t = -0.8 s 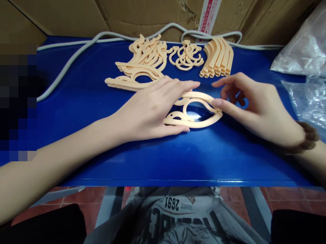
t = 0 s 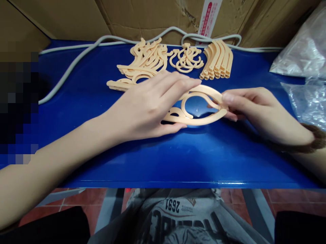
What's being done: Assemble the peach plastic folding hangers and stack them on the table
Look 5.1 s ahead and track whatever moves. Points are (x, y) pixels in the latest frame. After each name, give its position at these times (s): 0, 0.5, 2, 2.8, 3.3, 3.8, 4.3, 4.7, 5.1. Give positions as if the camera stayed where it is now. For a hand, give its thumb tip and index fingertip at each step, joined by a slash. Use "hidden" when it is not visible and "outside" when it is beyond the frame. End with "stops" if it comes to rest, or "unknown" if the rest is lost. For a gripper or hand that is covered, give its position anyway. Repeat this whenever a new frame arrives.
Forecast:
folded peach plastic hanger: (196, 106) (138, 66) (140, 75) stops
left hand: (185, 120)/(203, 86) (130, 91)/(131, 40) (136, 92)/(138, 59) (142, 86)/(138, 59) (140, 86)/(138, 59) (142, 84)/(140, 60) (120, 89)/(123, 43) (181, 116)/(188, 83) (185, 121)/(192, 105)
right hand: (217, 95)/(230, 117) (211, 114)/(201, 109) (209, 118)/(198, 114) (209, 118)/(199, 112) (209, 118)/(200, 113) (208, 119)/(198, 113) (209, 118)/(199, 113) (211, 114)/(201, 110) (213, 109)/(203, 108)

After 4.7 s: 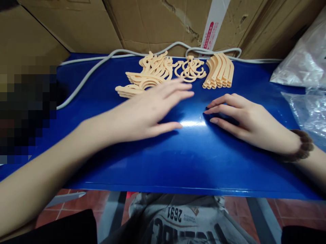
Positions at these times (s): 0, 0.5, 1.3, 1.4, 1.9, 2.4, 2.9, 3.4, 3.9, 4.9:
peach plastic hanger hook: hidden hidden (194, 68) (194, 67) (195, 54) (190, 108) (188, 112) (187, 110) (187, 110) (186, 105)
curved peach plastic hanger arm: hidden hidden hidden hidden hidden hidden hidden (230, 69) (231, 70) (203, 84)
left hand: (185, 124)/(191, 93) (188, 127)/(194, 112) (188, 128)/(194, 113) (188, 128)/(194, 114) (188, 128)/(196, 114) (186, 114)/(195, 108) (195, 117)/(192, 117) (191, 118)/(192, 117) (189, 118)/(192, 116) (200, 103)/(193, 117)
right hand: (213, 121)/(203, 117) (214, 117)/(205, 115) (196, 66)/(201, 67) (196, 67)/(200, 68) (202, 64)/(201, 68) (198, 122)/(196, 125) (205, 105)/(205, 107) (231, 76)/(235, 69) (228, 76)/(234, 70) (215, 103)/(222, 81)

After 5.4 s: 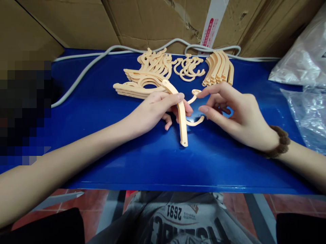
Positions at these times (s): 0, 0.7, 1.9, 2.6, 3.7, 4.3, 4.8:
peach plastic hanger hook: (190, 107) (197, 109) (209, 85) (206, 90) (210, 93) (213, 91) (216, 87)
curved peach plastic hanger arm: (180, 108) (178, 104) (166, 118) (165, 120) (166, 120) (166, 119) (170, 115)
left hand: (191, 95)/(190, 117) (200, 90)/(175, 116) (184, 116)/(176, 121) (183, 120)/(174, 123) (181, 121)/(175, 125) (182, 119)/(178, 120) (185, 114)/(178, 120)
right hand: (201, 109)/(195, 99) (204, 103)/(200, 102) (199, 95)/(207, 105) (198, 96)/(212, 105) (203, 102)/(201, 96) (203, 98)/(207, 98) (205, 96)/(206, 96)

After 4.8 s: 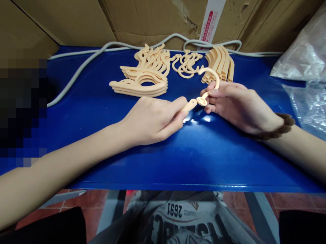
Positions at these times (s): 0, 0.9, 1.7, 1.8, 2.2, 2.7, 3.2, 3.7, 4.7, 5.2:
peach plastic hanger hook: (215, 83) (209, 84) (214, 85) (216, 84) (216, 84) (212, 84) (212, 85) (211, 87) (211, 88) (214, 86)
curved peach plastic hanger arm: (168, 113) (170, 111) (167, 112) (167, 112) (166, 106) (169, 110) (169, 111) (167, 110) stops
left hand: (184, 112)/(177, 118) (186, 112)/(183, 116) (185, 113)/(180, 116) (185, 113)/(180, 114) (184, 104)/(176, 106) (183, 110)/(178, 113) (183, 111)/(179, 115) (184, 111)/(178, 114) (184, 113)/(174, 115) (185, 113)/(175, 115)
right hand: (205, 93)/(206, 92) (203, 99)/(202, 75) (202, 100)/(214, 72) (204, 99)/(217, 71) (204, 98)/(211, 71) (204, 98)/(207, 74) (203, 100)/(209, 77) (204, 101)/(205, 79) (200, 102)/(205, 80) (202, 100)/(209, 76)

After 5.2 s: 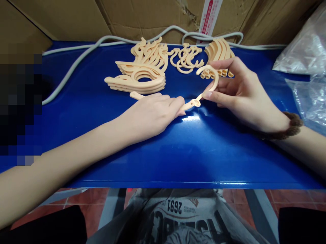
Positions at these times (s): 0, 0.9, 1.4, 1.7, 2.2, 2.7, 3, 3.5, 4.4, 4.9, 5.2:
peach plastic hanger hook: (214, 81) (214, 81) (196, 71) (193, 71) (199, 76) (194, 76) (198, 75) (195, 79) (196, 78) (196, 80) (195, 81)
curved peach plastic hanger arm: (165, 107) (162, 107) (167, 121) (166, 122) (168, 123) (168, 124) (169, 124) (166, 125) stops
curved peach plastic hanger arm: (232, 57) (232, 57) (232, 57) (232, 58) (251, 80) (236, 110) (233, 111) (225, 108) (229, 107) (227, 108) (225, 107)
left hand: (183, 109)/(174, 112) (182, 109)/(174, 111) (184, 113)/(188, 107) (188, 100)/(185, 106) (196, 104)/(196, 106) (195, 103)/(195, 103) (197, 104)/(196, 102) (196, 101)/(198, 100) (197, 99)/(198, 100) (197, 97)/(197, 100) (196, 98)/(198, 103)
right hand: (201, 96)/(208, 70) (200, 99)/(208, 71) (247, 47)/(252, 24) (239, 68)/(233, 58) (240, 69)/(253, 64) (254, 80)/(252, 72) (220, 113)/(224, 106) (213, 114)/(215, 113) (209, 114)/(215, 115) (207, 111)/(211, 114) (207, 112)/(210, 113)

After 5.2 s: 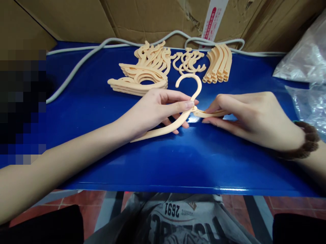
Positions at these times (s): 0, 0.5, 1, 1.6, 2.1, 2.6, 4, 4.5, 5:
peach plastic hanger hook: (197, 87) (200, 93) (203, 93) (198, 91) (199, 90) (200, 89) (197, 87) (199, 88) (196, 92)
curved peach plastic hanger arm: (227, 113) (226, 115) (227, 116) (224, 118) (223, 119) (223, 118) (222, 112) (226, 108) (222, 111)
left hand: (198, 103)/(199, 107) (198, 111)/(199, 114) (198, 113)/(201, 115) (195, 114)/(195, 116) (194, 112)/(196, 116) (197, 113)/(196, 115) (193, 105)/(194, 104) (195, 106)/(196, 105) (194, 109)/(194, 107)
right hand: (208, 118)/(211, 118) (207, 124)/(202, 122) (204, 130)/(202, 127) (201, 127)/(197, 125) (199, 127)/(195, 125) (199, 127)/(198, 119) (203, 119)/(204, 120) (205, 116)/(206, 116) (204, 120)/(202, 118)

